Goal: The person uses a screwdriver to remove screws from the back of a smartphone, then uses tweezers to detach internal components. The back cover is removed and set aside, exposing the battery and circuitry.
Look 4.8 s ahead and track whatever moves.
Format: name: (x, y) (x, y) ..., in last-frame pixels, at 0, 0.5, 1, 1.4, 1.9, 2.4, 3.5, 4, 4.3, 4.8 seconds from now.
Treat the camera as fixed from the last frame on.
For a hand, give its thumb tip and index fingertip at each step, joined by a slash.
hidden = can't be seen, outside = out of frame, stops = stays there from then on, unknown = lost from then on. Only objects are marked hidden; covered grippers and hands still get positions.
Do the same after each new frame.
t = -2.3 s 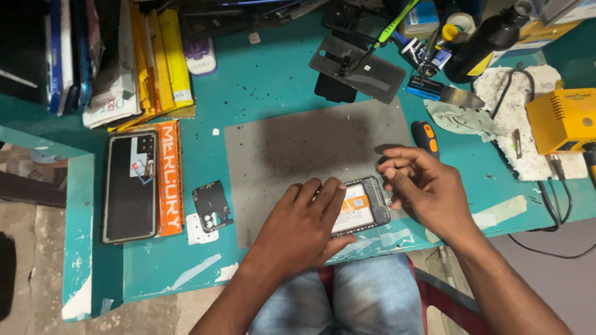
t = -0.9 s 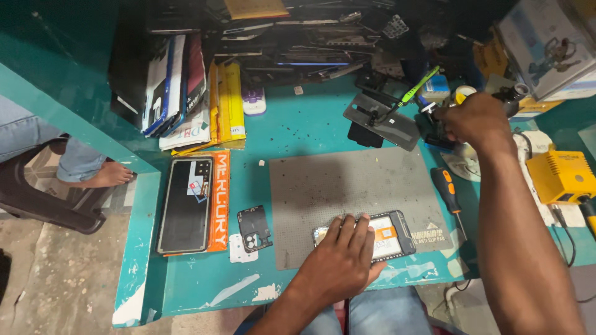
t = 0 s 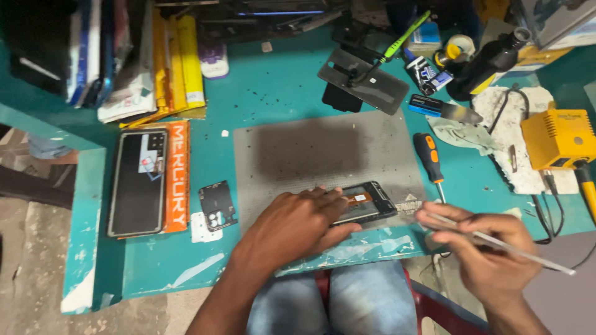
opened smartphone with exposed battery: (350, 204) (352, 205) (352, 206) (353, 207) (351, 206) (351, 205) (357, 210) (332, 189) (309, 203) (335, 229)
metal tweezers: (498, 244) (465, 267) (465, 267) (464, 267) (463, 265) (403, 257) (493, 255) (494, 203) (483, 193) (470, 202)
left hand: (356, 233)/(344, 202) (356, 232)/(343, 201) (355, 233)/(342, 202) (356, 233)/(342, 202) (355, 234)/(342, 203) (356, 231)/(341, 199) (363, 250)/(350, 189) (350, 224)/(331, 155) (279, 168)/(350, 172) (339, 275)/(359, 197)
right hand: (448, 234)/(468, 225) (423, 251)/(430, 259) (423, 254)/(433, 252) (426, 252)/(434, 257) (423, 250)/(434, 247) (396, 265)/(400, 257) (442, 227)/(452, 221) (451, 206)/(466, 195) (451, 196)/(457, 192) (451, 219)/(463, 200)

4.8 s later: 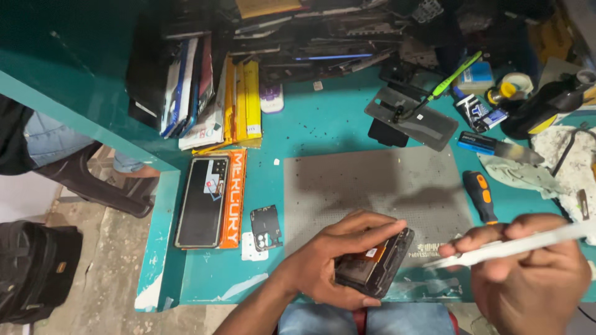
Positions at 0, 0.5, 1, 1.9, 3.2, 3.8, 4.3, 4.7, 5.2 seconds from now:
opened smartphone with exposed battery: (370, 260) (367, 269) (365, 273) (362, 274) (364, 286) (361, 283) (362, 285) (363, 290) (366, 290)
metal tweezers: (517, 247) (506, 302) (505, 315) (474, 321) outside outside outside (521, 334) (541, 328)
left hand: (372, 307)/(396, 230) (365, 314)/(393, 241) (366, 318)/(391, 244) (365, 326)/(387, 245) (361, 334)/(389, 259) (357, 332)/(386, 257) outside/(386, 263) outside/(389, 267) outside/(391, 268)
right hand: (497, 262)/(510, 242) (469, 281)/(461, 260) (528, 303)/(471, 293) (496, 325)/(446, 292) outside/(472, 310) outside/(454, 308) outside outside/(468, 326) (510, 310)/(509, 287)

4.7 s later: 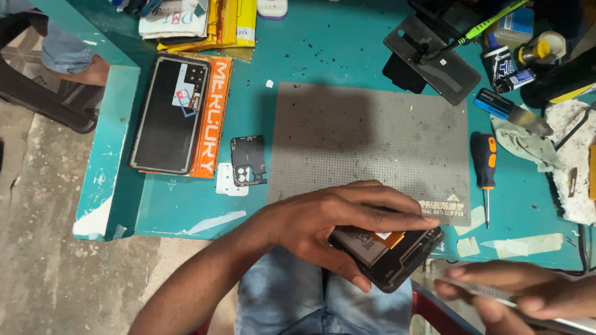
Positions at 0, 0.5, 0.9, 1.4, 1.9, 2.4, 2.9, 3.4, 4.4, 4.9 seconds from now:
opened smartphone with exposed battery: (380, 248) (381, 248) (379, 246) (376, 248) (372, 243) (377, 258) (373, 243) (373, 238) (376, 238) (379, 242)
metal tweezers: (503, 300) (517, 295) (512, 293) (513, 288) (507, 290) (518, 298) (513, 299) (502, 294) (516, 288) (524, 293)
left hand: (361, 297)/(415, 227) (359, 296)/(416, 227) (358, 294)/(414, 226) (354, 296)/(414, 228) (354, 294)/(412, 219) (354, 304)/(419, 237) (353, 294)/(414, 220) (355, 291)/(415, 212) (356, 289)/(425, 215) (361, 288)/(435, 224)
right hand: (505, 308)/(450, 288) (492, 277)/(494, 256) (515, 300)/(481, 277) (497, 291)/(467, 264) (471, 280)/(507, 262) (492, 279)/(468, 276) (462, 265)/(473, 252) (445, 274)/(488, 273) (445, 264)/(481, 253) (459, 282)/(489, 268)

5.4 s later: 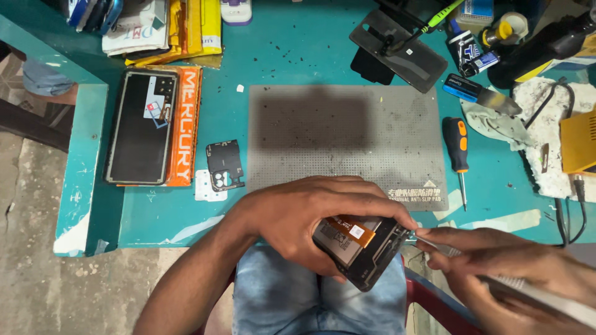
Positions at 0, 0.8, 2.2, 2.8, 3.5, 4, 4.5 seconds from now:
opened smartphone with exposed battery: (354, 242) (355, 240) (344, 232) (348, 234) (346, 233) (353, 236) (352, 238)
metal tweezers: (503, 277) (522, 259) (500, 280) (513, 267) (515, 257) (513, 257) (515, 265)
left hand: (334, 282)/(403, 222) (342, 281)/(400, 213) (339, 278)/(379, 200) (339, 277)/(386, 203) (340, 279)/(381, 201) (342, 282)/(390, 208) (342, 286)/(392, 210)
right hand: (446, 264)/(449, 270) (485, 249)/(510, 239) (480, 278)/(456, 266) (477, 268)/(468, 259) (458, 261)/(453, 236) (481, 250)/(487, 239) (464, 256)/(466, 250)

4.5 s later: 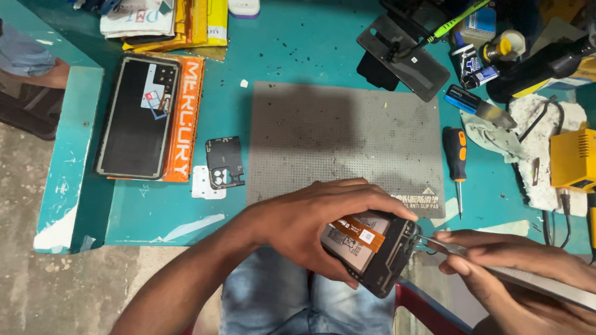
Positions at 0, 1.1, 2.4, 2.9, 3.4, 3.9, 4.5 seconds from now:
opened smartphone with exposed battery: (361, 243) (359, 200) (341, 183) (336, 185) (335, 185) (325, 179) (327, 183)
metal tweezers: (512, 273) (457, 154) (414, 130) stops
black and orange screwdriver: (456, 166) (456, 166) (456, 166) (456, 166) (456, 166) (456, 166) (482, 168)
left hand: (349, 291)/(404, 217) (363, 233)/(412, 169) (357, 215)/(367, 148) (344, 217)/(356, 160) (345, 216)/(355, 160) (370, 212)/(363, 151) (367, 216)/(367, 156)
right hand: (461, 261)/(463, 255) (438, 162)/(445, 130) (371, 215)/(373, 155) (378, 218)/(374, 162) (379, 218)/(372, 159) (454, 170)/(488, 145) (480, 183)/(486, 158)

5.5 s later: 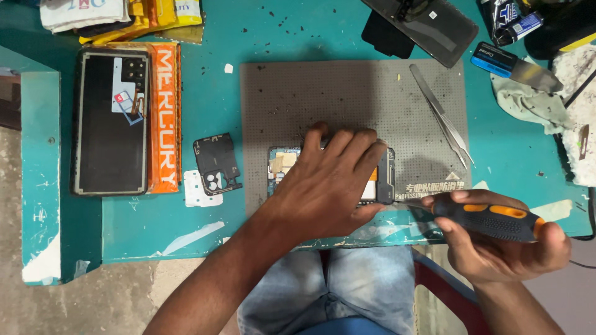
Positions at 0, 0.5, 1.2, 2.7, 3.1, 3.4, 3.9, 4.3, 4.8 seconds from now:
black and orange screwdriver: (470, 217) (468, 218) (429, 224) (435, 215) (438, 206) (437, 204) (436, 203) (439, 205) (444, 206)
right hand: (439, 219)/(536, 231) (437, 220)/(535, 230) (408, 225)/(479, 215) (429, 222)/(461, 192) (423, 222)/(469, 186) (427, 217)/(466, 185) (410, 222)/(482, 173) (410, 217)/(487, 180) (419, 214)/(476, 181)

